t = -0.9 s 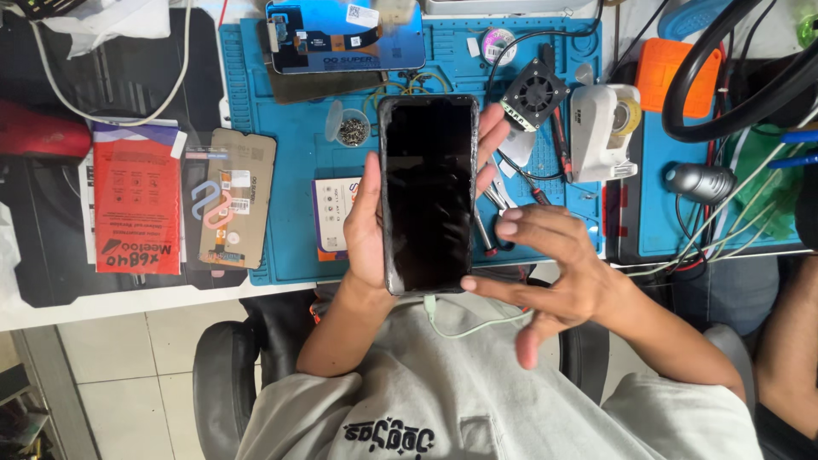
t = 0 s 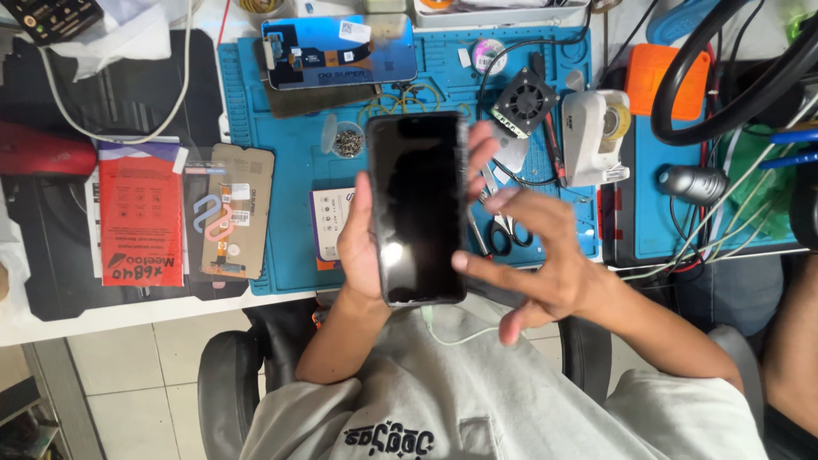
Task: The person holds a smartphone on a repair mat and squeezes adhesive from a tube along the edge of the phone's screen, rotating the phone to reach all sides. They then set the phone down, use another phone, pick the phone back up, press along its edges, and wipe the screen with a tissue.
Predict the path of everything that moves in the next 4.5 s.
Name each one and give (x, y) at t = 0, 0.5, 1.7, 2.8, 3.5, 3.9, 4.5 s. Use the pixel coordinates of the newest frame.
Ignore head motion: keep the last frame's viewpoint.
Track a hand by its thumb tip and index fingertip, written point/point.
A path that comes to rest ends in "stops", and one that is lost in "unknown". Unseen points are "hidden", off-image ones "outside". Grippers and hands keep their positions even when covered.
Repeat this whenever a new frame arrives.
black smartphone: (419, 208) (351, 220) (381, 218) (374, 231) stops
pale green charging cable: (473, 335) hidden (516, 267) stops
left hand: (355, 168)/(453, 122) (297, 242)/(274, 178) (297, 236)/(324, 264) outside outside outside (214, 159)/(158, 111)
right hand: (518, 352)/(470, 266) (398, 297)/(424, 162) (449, 251)/(416, 151) (506, 186)/(502, 175) (509, 148)/(508, 132) outside outside

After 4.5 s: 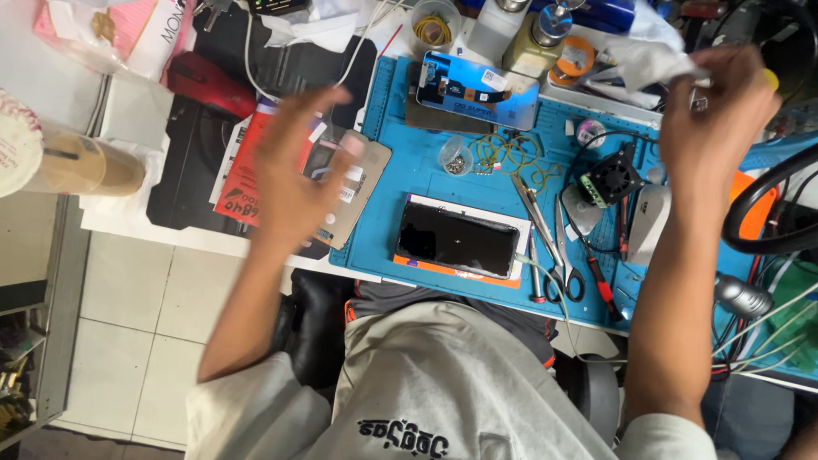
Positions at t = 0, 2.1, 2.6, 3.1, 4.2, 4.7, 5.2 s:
white tissue: (649, 61) (546, 98) (572, 55) (601, 28) (548, 27) (568, 31) (575, 33)
right hand: (682, 79)/(692, 66) (577, 105)/(565, 83) (622, 69)/(588, 50) (613, 49)/(625, 25) (568, 58)/(556, 19) (564, 56)/(552, 26) (566, 60)/(553, 30)

